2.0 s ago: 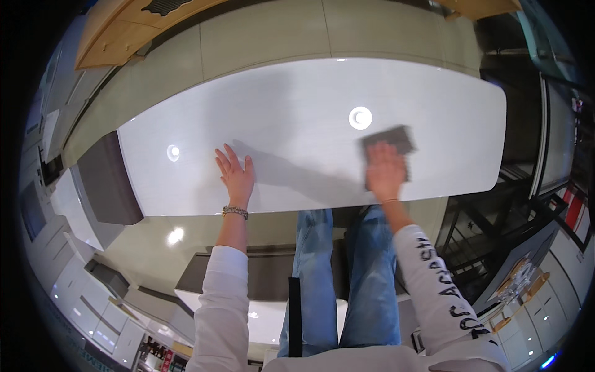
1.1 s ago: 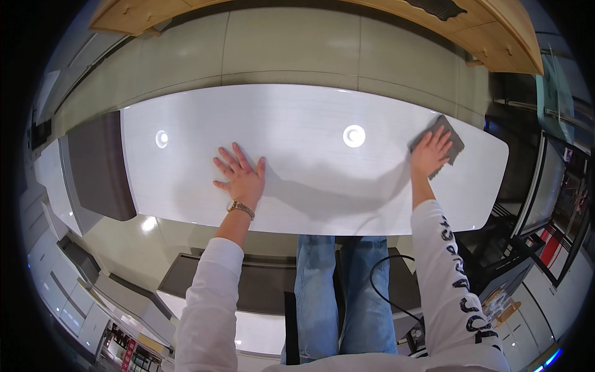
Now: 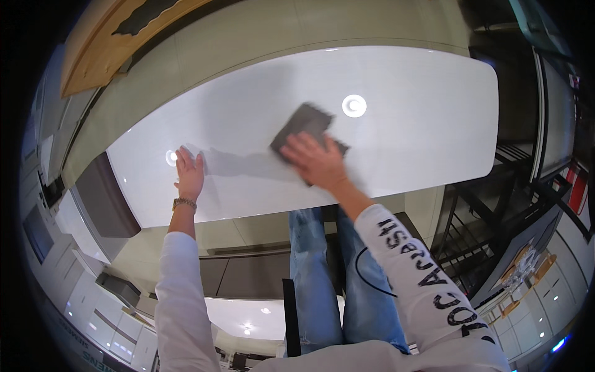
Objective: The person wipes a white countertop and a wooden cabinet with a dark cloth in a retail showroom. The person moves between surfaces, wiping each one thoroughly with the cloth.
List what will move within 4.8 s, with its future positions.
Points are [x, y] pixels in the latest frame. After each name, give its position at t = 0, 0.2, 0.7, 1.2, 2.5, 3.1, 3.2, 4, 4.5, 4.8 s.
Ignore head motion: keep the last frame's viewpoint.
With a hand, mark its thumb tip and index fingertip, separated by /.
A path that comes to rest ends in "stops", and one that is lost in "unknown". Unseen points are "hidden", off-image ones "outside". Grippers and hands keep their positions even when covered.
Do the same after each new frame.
dark gray cloth: [307, 139] [454, 128] [372, 153] [430, 171] [303, 84] [242, 121] [332, 117] [404, 165] [331, 168] [453, 160]
left hand: [201, 157]/[182, 149] [233, 162]/[213, 145] [325, 139]/[303, 121] [332, 141]/[305, 119] [191, 195]/[160, 182] [192, 199]/[159, 185] [193, 196]/[159, 181] [178, 188]/[152, 178] [238, 168]/[215, 152] [253, 173]/[220, 152]
right hand: [300, 163]/[289, 146] [438, 129]/[446, 113] [361, 178]/[356, 162] [419, 175]/[428, 160] [283, 76]/[299, 58] [231, 138]/[226, 120] [319, 118]/[334, 102] [392, 161]/[406, 151] [320, 184]/[315, 171] [445, 156]/[457, 148]

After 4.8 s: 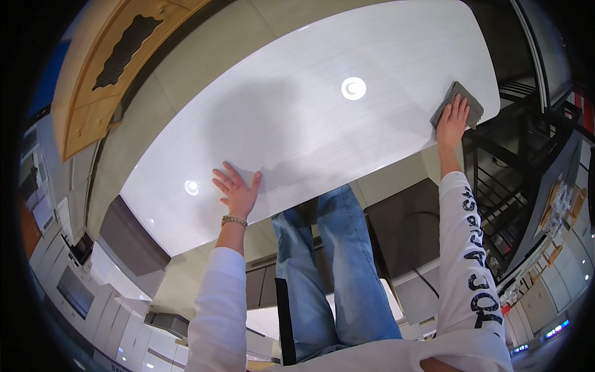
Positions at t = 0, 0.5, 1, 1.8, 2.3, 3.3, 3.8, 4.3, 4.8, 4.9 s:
dark gray cloth: [457, 108] [273, 153] [250, 139] [134, 180] [175, 237] [180, 217] [184, 212] [230, 105] [179, 146] [208, 103]
left hand: [261, 174]/[225, 163] [260, 171]/[231, 164] [220, 199]/[196, 188] [184, 222]/[169, 221] [213, 262]/[203, 264] [176, 233]/[160, 234] [214, 235]/[189, 233] [210, 233]/[188, 232] [193, 207]/[185, 210] [198, 205]/[187, 207]
right hand: [448, 105]/[458, 94] [275, 180]/[262, 170] [239, 147]/[240, 126] [133, 188]/[125, 179] [184, 252]/[175, 248] [188, 237]/[177, 230] [191, 230]/[179, 226] [224, 111]/[218, 93] [180, 162]/[169, 154] [202, 117]/[191, 102]

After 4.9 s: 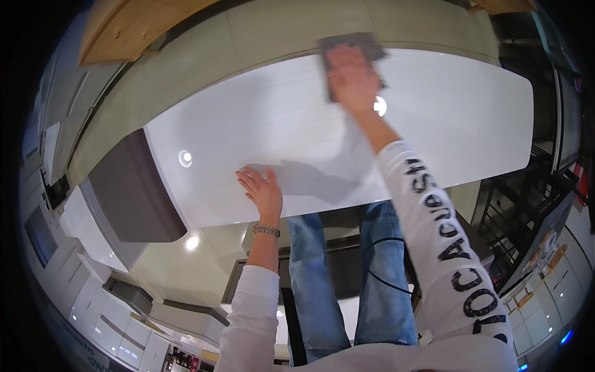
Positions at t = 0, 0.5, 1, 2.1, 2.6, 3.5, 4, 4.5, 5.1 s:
dark gray cloth: [351, 63] [372, 144] [486, 126] [353, 168] [338, 144] [310, 190] [491, 169] [447, 160] [416, 153]
left hand: [269, 168]/[244, 167] [310, 142]/[277, 137] unknown
right hand: [335, 72]/[331, 51] [351, 162]/[348, 139] [476, 116]/[488, 108] [345, 185]/[335, 169] [315, 147]/[324, 125] [295, 209]/[287, 193] [487, 160]/[497, 155] [434, 169]/[436, 152] [405, 163]/[404, 147]

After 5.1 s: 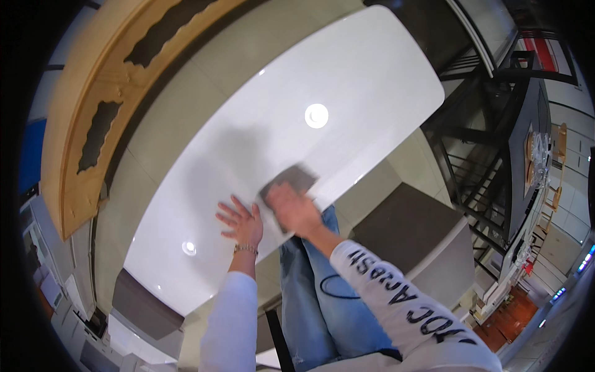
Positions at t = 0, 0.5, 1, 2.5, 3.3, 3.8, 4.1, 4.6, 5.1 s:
dark gray cloth: [288, 190] [424, 107] [383, 22] [460, 141] [583, 131] hidden hidden hidden hidden
right hand: [280, 207]/[273, 193] [415, 100]/[424, 90] [369, 17]/[375, 5] [462, 117]/[455, 125] unknown

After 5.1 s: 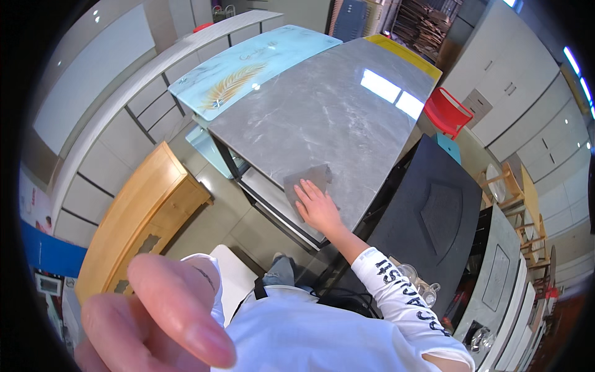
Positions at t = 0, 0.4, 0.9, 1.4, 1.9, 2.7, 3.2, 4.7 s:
dark gray cloth: [309, 189] [306, 190] [321, 204] [286, 170] [232, 138] [172, 144] [168, 151] [159, 167]
left hand: outside [207, 206]/[97, 308] [149, 75]/[100, 76] [191, 110]/[196, 96] [179, 169]/[187, 155] [127, 170]/[131, 165] [142, 206]/[144, 207] [133, 219]/[127, 227]
right hand: [298, 204]/[298, 187] [298, 212]/[297, 194] [311, 227]/[309, 209] [281, 196]/[274, 175] [235, 153]/[223, 142] [173, 147]/[169, 144] [166, 154]/[165, 148] [158, 173]/[155, 168]

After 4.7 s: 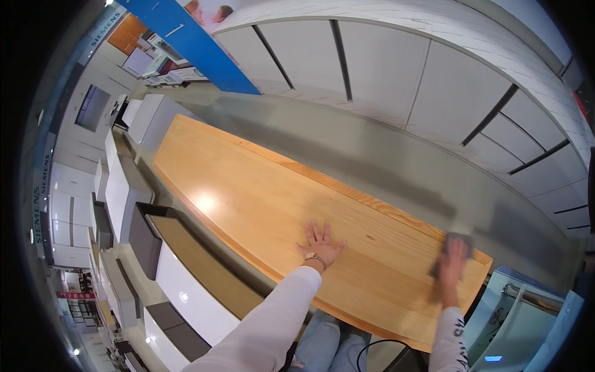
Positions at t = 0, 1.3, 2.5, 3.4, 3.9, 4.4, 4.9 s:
dark gray cloth: [453, 255] [466, 251] [377, 214] [330, 188] [363, 208] [296, 176] [249, 149]
right hand: [442, 256]/[448, 240] [456, 251]/[468, 241] [369, 213]/[384, 201] [319, 191]/[328, 175] [350, 205]/[363, 191] [285, 180]/[290, 166] [240, 155]/[246, 142]

